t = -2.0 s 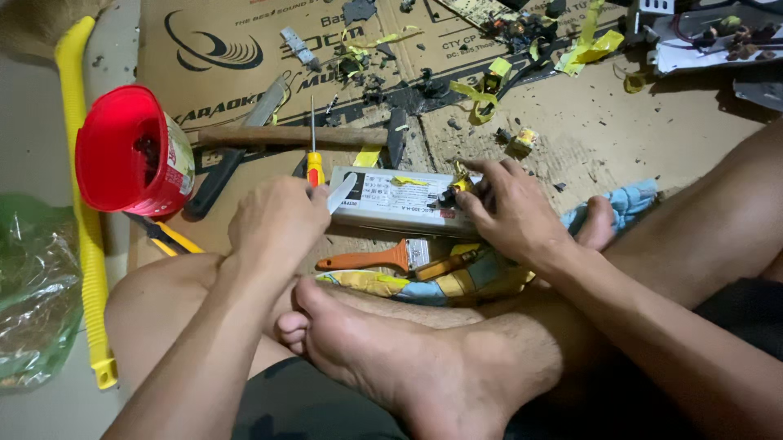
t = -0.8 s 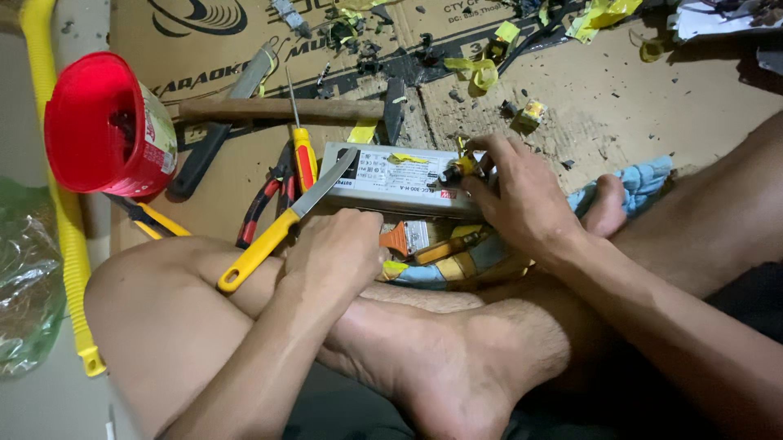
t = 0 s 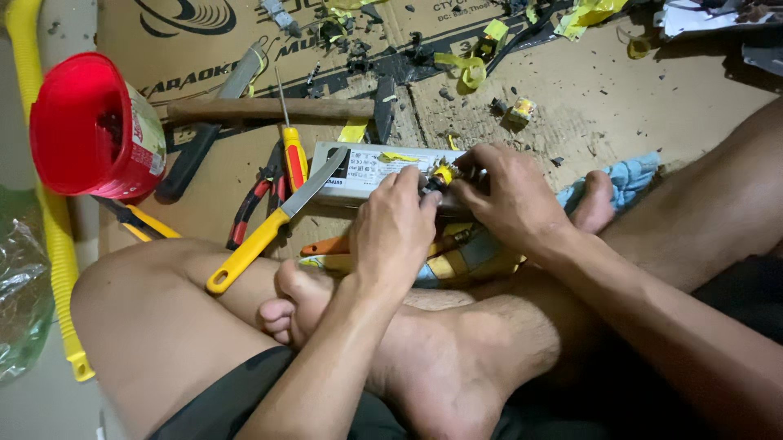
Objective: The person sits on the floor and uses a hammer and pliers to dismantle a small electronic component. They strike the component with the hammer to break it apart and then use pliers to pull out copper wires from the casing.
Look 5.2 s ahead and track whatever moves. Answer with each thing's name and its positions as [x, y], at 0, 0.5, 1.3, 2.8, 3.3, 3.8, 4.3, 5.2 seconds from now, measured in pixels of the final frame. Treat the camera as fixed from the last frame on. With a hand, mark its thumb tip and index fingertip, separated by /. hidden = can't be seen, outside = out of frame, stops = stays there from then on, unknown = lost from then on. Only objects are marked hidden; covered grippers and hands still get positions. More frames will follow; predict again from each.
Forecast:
amber-handled screwdriver: [450, 242] [450, 242] [450, 242] hidden [516, 119] [480, 95] [468, 101] [467, 104]
yellow-handled knife: [279, 219] [279, 219] [279, 219] [279, 219] [279, 219] [272, 230] [272, 231] [268, 258]
left hand: [430, 198]/[420, 187] [425, 192]/[419, 181] [433, 177]/[426, 177] [351, 240]/[350, 232] [346, 197]/[312, 179] [355, 206]/[322, 180] [356, 206]/[323, 180] [341, 220]/[323, 189]
right hand: [456, 183]/[459, 169] [455, 182]/[458, 160] [461, 172]/[464, 163] [440, 274]/[429, 245] [518, 108]/[511, 112] [476, 109]/[477, 84] [462, 137]/[472, 108] [447, 139]/[462, 113]

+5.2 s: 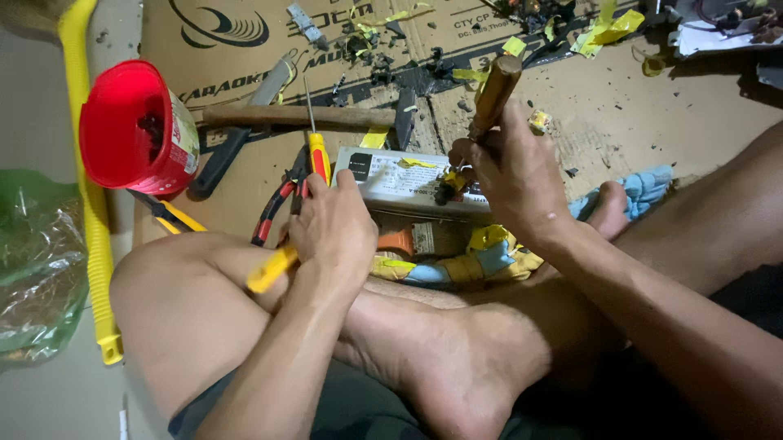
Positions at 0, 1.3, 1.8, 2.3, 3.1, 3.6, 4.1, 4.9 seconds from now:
wooden-handled hammer: [305, 117] [306, 116] [311, 82] [285, 100] [260, 106] outside [405, 54] [442, 82]
amber-handled screwdriver: [485, 114] [473, 130] [474, 132] [470, 130] stops
yellow-handled knife: [291, 253] [334, 151] [331, 138] [295, 141] [314, 177] [308, 231] stops
yellow and red screwdriver: [316, 138] hidden [336, 152] [313, 163] [328, 193] [308, 173] stops
left hand: [360, 221]/[344, 191] [335, 111]/[326, 117] [349, 73]/[334, 75] [312, 99]/[294, 111] [328, 118]/[320, 121] outside [441, 67]/[413, 121] [457, 121]/[413, 163]
right hand: [464, 146]/[479, 123] [462, 155]/[476, 151] [468, 162]/[481, 156] [463, 158]/[476, 154] [465, 156]/[474, 153] [466, 157]/[475, 156] [462, 155]/[479, 152] [451, 149]/[473, 156]

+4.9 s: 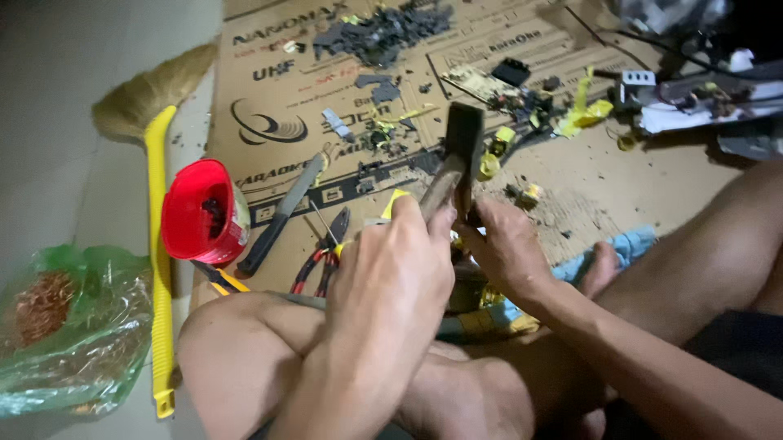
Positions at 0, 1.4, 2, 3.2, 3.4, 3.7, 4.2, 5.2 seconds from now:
small yellow-taped transformer coil: [458, 247] [458, 247] [458, 247] [454, 238] [452, 237] [451, 239] [460, 235] [456, 229]
wooden-handled hammer: [428, 205] [307, 260] [293, 281] [299, 279] stops
amber-handled screwdriver: [465, 205] [501, 217] [499, 222] [448, 247] [446, 247] [449, 248] [451, 250] [456, 252]
left hand: [447, 214]/[420, 240] [347, 225]/[333, 227] [351, 233]/[335, 221] [441, 263]/[445, 253] [437, 262]/[447, 254] [443, 259]/[453, 256] [452, 257]/[463, 261] [465, 275]/[459, 246]
right hand: [455, 222]/[473, 226] [477, 233]/[487, 240] [477, 230]/[488, 231] [461, 252]/[474, 227] [460, 250]/[469, 225] [456, 256]/[469, 232] [464, 257]/[472, 235] [468, 248]/[477, 230]

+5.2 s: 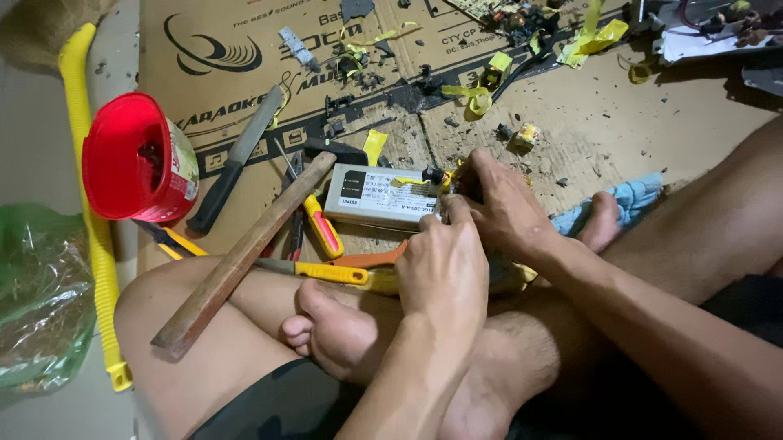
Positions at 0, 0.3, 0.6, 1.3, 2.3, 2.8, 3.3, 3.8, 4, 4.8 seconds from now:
wooden-handled hammer: [253, 244] [253, 244] [253, 244] [253, 244] [253, 244] [253, 244] [253, 244] [271, 219] [277, 210] [407, 154]
amber-handled screwdriver: [440, 208] [449, 197] [418, 214] [430, 189] hidden hidden hidden [451, 142] [448, 140] [458, 130]
left hand: [451, 235]/[444, 199] [440, 201]/[451, 195] [403, 219]/[419, 213] [424, 198]/[437, 197] [423, 186]/[431, 190] [422, 190]/[425, 199] [438, 172]/[420, 182] [385, 57]/[390, 116] [326, 201]/[301, 203] [428, 145]/[392, 203]
right hand: [454, 200]/[465, 179] [455, 195]/[465, 176] [452, 205]/[460, 173] [449, 197]/[448, 173] [445, 199]/[447, 177] [444, 198]/[448, 176] [435, 195]/[445, 177] [445, 171]/[451, 179] [446, 176]/[456, 173] [445, 173]/[472, 179]

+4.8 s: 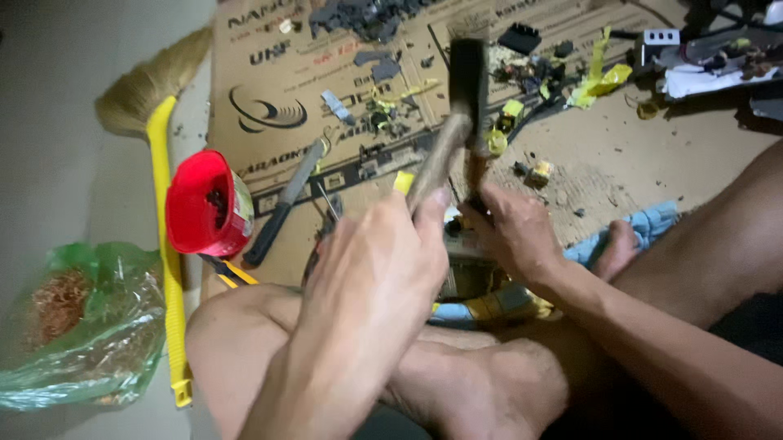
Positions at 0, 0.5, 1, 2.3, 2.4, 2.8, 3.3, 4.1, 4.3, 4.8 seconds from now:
wooden-handled hammer: [422, 196] [428, 167] [415, 183] [396, 229] [397, 229] [400, 230] [404, 213] [409, 202] [413, 228] [281, 239]
amber-handled screwdriver: [475, 171] [470, 176] [472, 177] [483, 165] [483, 165] [482, 163] [475, 166] [466, 171] [473, 182] [458, 206]
left hand: [440, 188]/[415, 233] [453, 161]/[417, 199] [441, 181]/[416, 212] [420, 222]/[397, 253] [422, 225]/[396, 254] [424, 228]/[398, 253] [424, 216]/[407, 247] [436, 197]/[407, 230] [434, 235]/[408, 264] [327, 214]/[309, 213]
right hand: [465, 208]/[489, 213] [463, 210]/[486, 217] [464, 211]/[481, 213] [463, 198]/[483, 207] [464, 199]/[482, 204] [464, 200]/[479, 207] [463, 199]/[474, 207] [463, 203]/[472, 208] [458, 206]/[462, 205] [457, 216]/[458, 213]

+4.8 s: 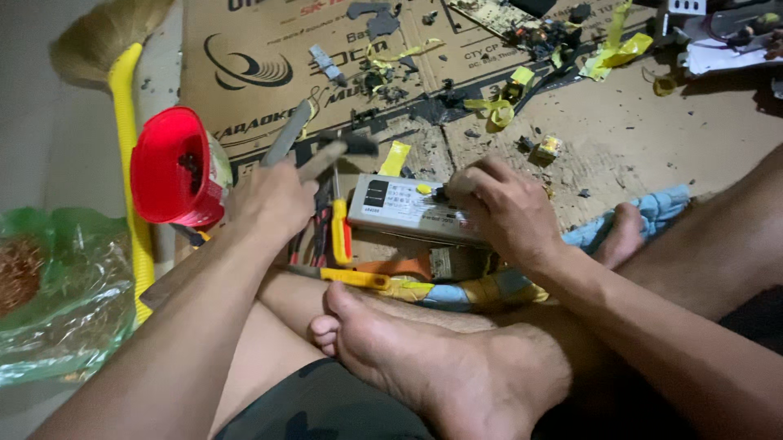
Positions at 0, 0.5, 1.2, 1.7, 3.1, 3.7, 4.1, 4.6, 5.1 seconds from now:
small yellow-taped transformer coil: [443, 196] [450, 189] [451, 186] [450, 186] [445, 223] [451, 223] [448, 226] [442, 224] [453, 218]
wooden-handled hammer: [263, 210] [269, 227] stops
amber-handled screwdriver: [462, 181] [442, 211] [447, 193] [444, 202] [370, 245] stops
left hand: [316, 185]/[295, 182] [442, 219]/[443, 218] [440, 201]/[439, 207] [443, 202]/[453, 210] [467, 240]/[449, 231] [453, 236]/[461, 238] [438, 233]/[443, 237] [434, 230]/[439, 238] [425, 202]/[441, 226]
right hand: [459, 192]/[461, 188] [459, 219]/[460, 184] [453, 197]/[462, 175] [454, 200]/[462, 179] [465, 227]/[458, 226] [470, 226]/[471, 243] [468, 223]/[474, 238] [459, 211]/[453, 231] [468, 222]/[465, 229]

